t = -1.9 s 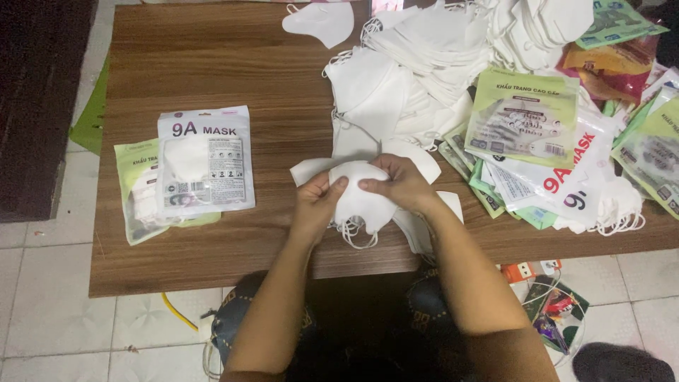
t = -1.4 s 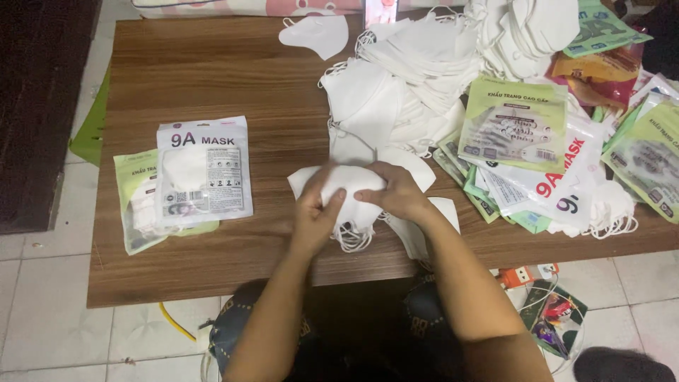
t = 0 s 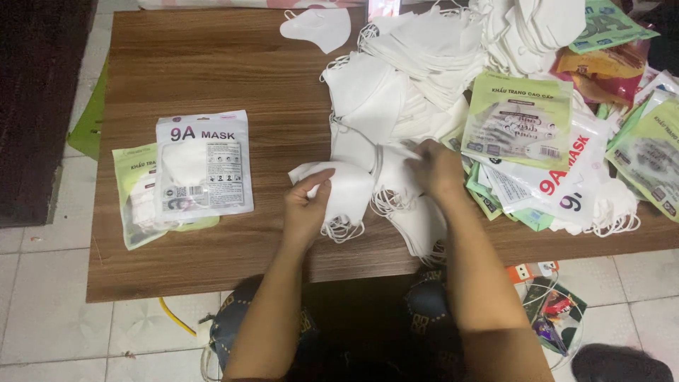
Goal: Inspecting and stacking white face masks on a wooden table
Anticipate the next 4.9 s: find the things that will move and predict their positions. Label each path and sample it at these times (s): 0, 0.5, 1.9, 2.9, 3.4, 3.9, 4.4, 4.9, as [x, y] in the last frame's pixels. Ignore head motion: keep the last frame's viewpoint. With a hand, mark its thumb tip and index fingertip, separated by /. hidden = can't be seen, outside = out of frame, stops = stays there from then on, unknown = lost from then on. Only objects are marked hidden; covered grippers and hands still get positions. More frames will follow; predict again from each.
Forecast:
white face mask: [399, 170] [370, 203] hidden hidden hidden hidden hidden hidden
white face mask: hidden [411, 159] [396, 170] [395, 169] [395, 170] [397, 173] [391, 186] [360, 206]
left hand: [329, 183]/[333, 171] [350, 187]/[344, 176] [322, 174]/[329, 174] [322, 173]/[329, 173] [323, 175]/[328, 173] [324, 175]/[328, 174] [321, 174]/[325, 172] [330, 180]/[339, 180]
right hand: [411, 162]/[415, 154] [368, 191]/[371, 179] [416, 162]/[416, 154] [408, 168]/[414, 155] [408, 170]/[411, 157] [416, 159]/[413, 153] [401, 163]/[400, 155] [368, 181]/[369, 175]

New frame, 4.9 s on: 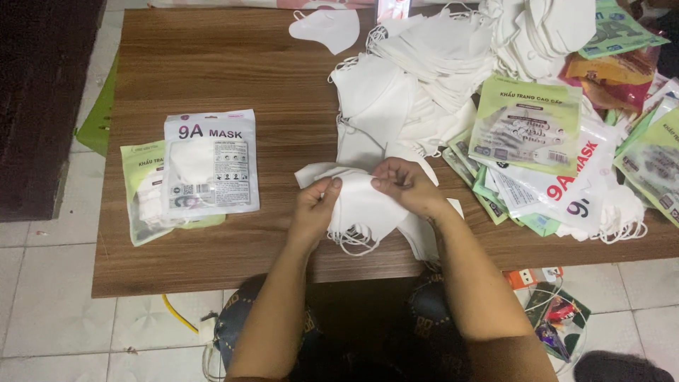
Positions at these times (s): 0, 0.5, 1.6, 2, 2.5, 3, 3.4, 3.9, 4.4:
fanned bundle of white face masks: [433, 48] [433, 48] [433, 48] [433, 48] [433, 48] [433, 48] [433, 48] [433, 48] [454, 73]
white face mask: hidden hidden [398, 176] [387, 191] [366, 206] hidden hidden hidden hidden
left hand: [336, 180]/[346, 180] [335, 178]/[340, 178] [329, 175]/[338, 175] [324, 173]/[331, 171] [339, 180]/[345, 180] [335, 178]/[337, 174] [333, 178]/[337, 174] [325, 179]/[331, 174] [332, 177]/[336, 174]
right hand: [374, 183]/[375, 176] [376, 173]/[377, 166] [409, 159]/[412, 153] [396, 166]/[397, 156] [367, 184]/[370, 175] [398, 176]/[405, 158] [398, 177]/[406, 165] [431, 78]/[410, 27] [450, 95]/[444, 64]

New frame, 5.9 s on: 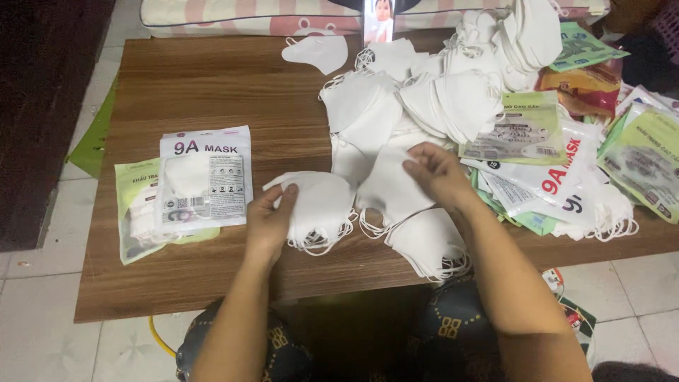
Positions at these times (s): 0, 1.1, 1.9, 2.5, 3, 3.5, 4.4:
stack of white face masks: [316, 206] [341, 209] [340, 206] [344, 213] [348, 217] [363, 220] [352, 212]
white face mask: hidden [389, 203] [395, 187] [382, 213] [368, 225] hidden hidden
white face mask: hidden hidden hidden hidden hidden [382, 178] [389, 210]
left hand: [293, 187]/[298, 185] [332, 194]/[338, 191] [323, 184]/[328, 183] [337, 189]/[342, 186] [349, 197]/[351, 195] [343, 195]/[347, 193] [338, 189]/[343, 186]
right hand: [407, 168]/[408, 157] [384, 187]/[385, 179] [405, 166]/[409, 160] [385, 192]/[382, 185] [371, 204]/[369, 196] [394, 184]/[393, 175] [393, 192]/[389, 181]

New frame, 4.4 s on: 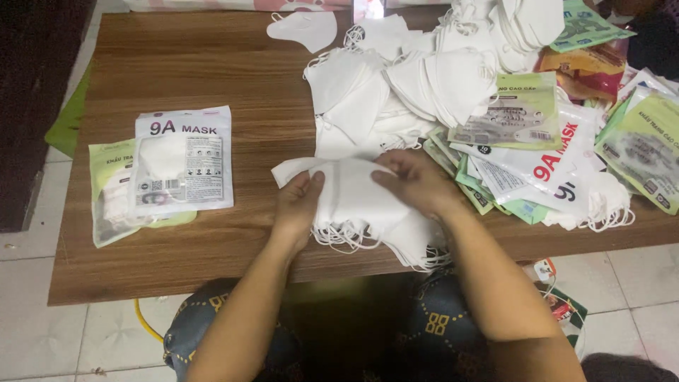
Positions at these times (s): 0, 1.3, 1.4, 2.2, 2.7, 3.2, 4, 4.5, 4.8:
small stack of white face masks: [414, 240] [411, 235] [410, 233] [396, 199] [396, 211] stops
white face mask: hidden hidden hidden [397, 189] [357, 211] hidden hidden hidden hidden
white face mask: hidden hidden hidden hidden hidden [395, 195] [402, 161] [363, 207] [357, 212]
left hand: [319, 173]/[326, 171] [324, 184]/[331, 174] [321, 183]/[328, 172] [323, 182]/[327, 170] [343, 188]/[344, 181] [323, 177]/[327, 177] [316, 176]/[321, 178] [328, 180]/[335, 183] [334, 187]/[339, 186]
right hand: [373, 177]/[370, 165] [386, 222]/[383, 184] [395, 229]/[391, 186] [397, 171]/[400, 163] [355, 189]/[358, 176] [394, 188]/[391, 171] [411, 151]/[413, 146] [361, 192]/[361, 188] [356, 196]/[356, 189]

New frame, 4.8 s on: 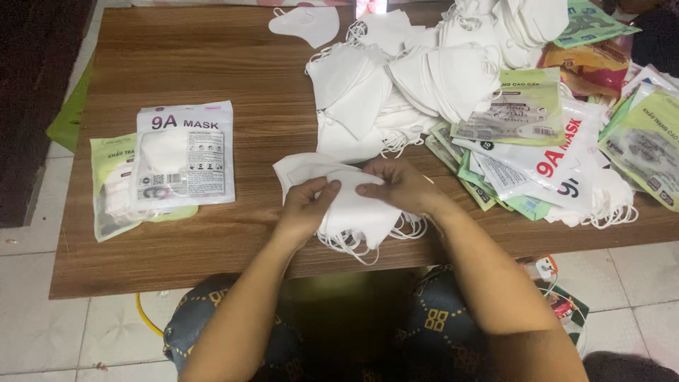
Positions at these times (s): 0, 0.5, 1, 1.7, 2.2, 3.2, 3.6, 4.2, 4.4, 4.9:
white face mask: hidden [397, 190] [396, 190] [377, 200] [355, 208] hidden hidden hidden hidden hidden
white face mask: hidden hidden hidden hidden hidden [397, 191] [397, 190] [402, 177] [381, 200] [360, 210]
left hand: [335, 182]/[340, 182] [325, 177]/[331, 177] [326, 176]/[331, 177] [328, 176]/[335, 176] [334, 181]/[337, 179] [328, 177]/[333, 178] [329, 179]/[332, 178] [324, 178]/[325, 179] [331, 178]/[337, 180] [338, 183]/[342, 183]
right hand: [357, 191]/[357, 185] [394, 183]/[391, 165] [396, 181]/[396, 171] [374, 178]/[370, 166] [352, 184]/[352, 175] [393, 179]/[393, 167] [388, 184]/[388, 176] [401, 162]/[402, 149] [372, 183]/[370, 173] [354, 191]/[354, 183]

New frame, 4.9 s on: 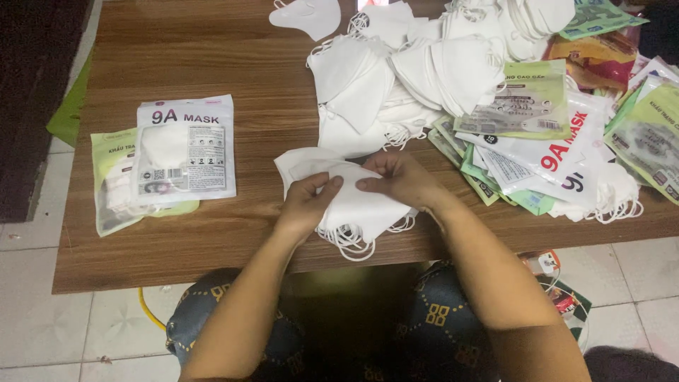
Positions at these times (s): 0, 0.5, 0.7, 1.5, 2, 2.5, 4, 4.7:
white face mask: hidden [400, 184] [401, 184] [405, 159] [375, 195] [360, 200] hidden hidden
white face mask: hidden hidden hidden [407, 190] hidden hidden [379, 190] hidden
left hand: [341, 178]/[345, 178] [332, 174]/[338, 175] [333, 174]/[338, 174] [333, 170]/[336, 172] [332, 172]/[337, 172] [334, 174]/[335, 173] [332, 170]/[336, 171] [324, 170]/[318, 167]
right hand: [356, 186]/[357, 178] [391, 169]/[389, 154] [392, 178]/[391, 164] [412, 142]/[414, 125] [373, 180]/[371, 169] [363, 166]/[357, 164] [378, 167]/[381, 157] [354, 162]/[354, 155]

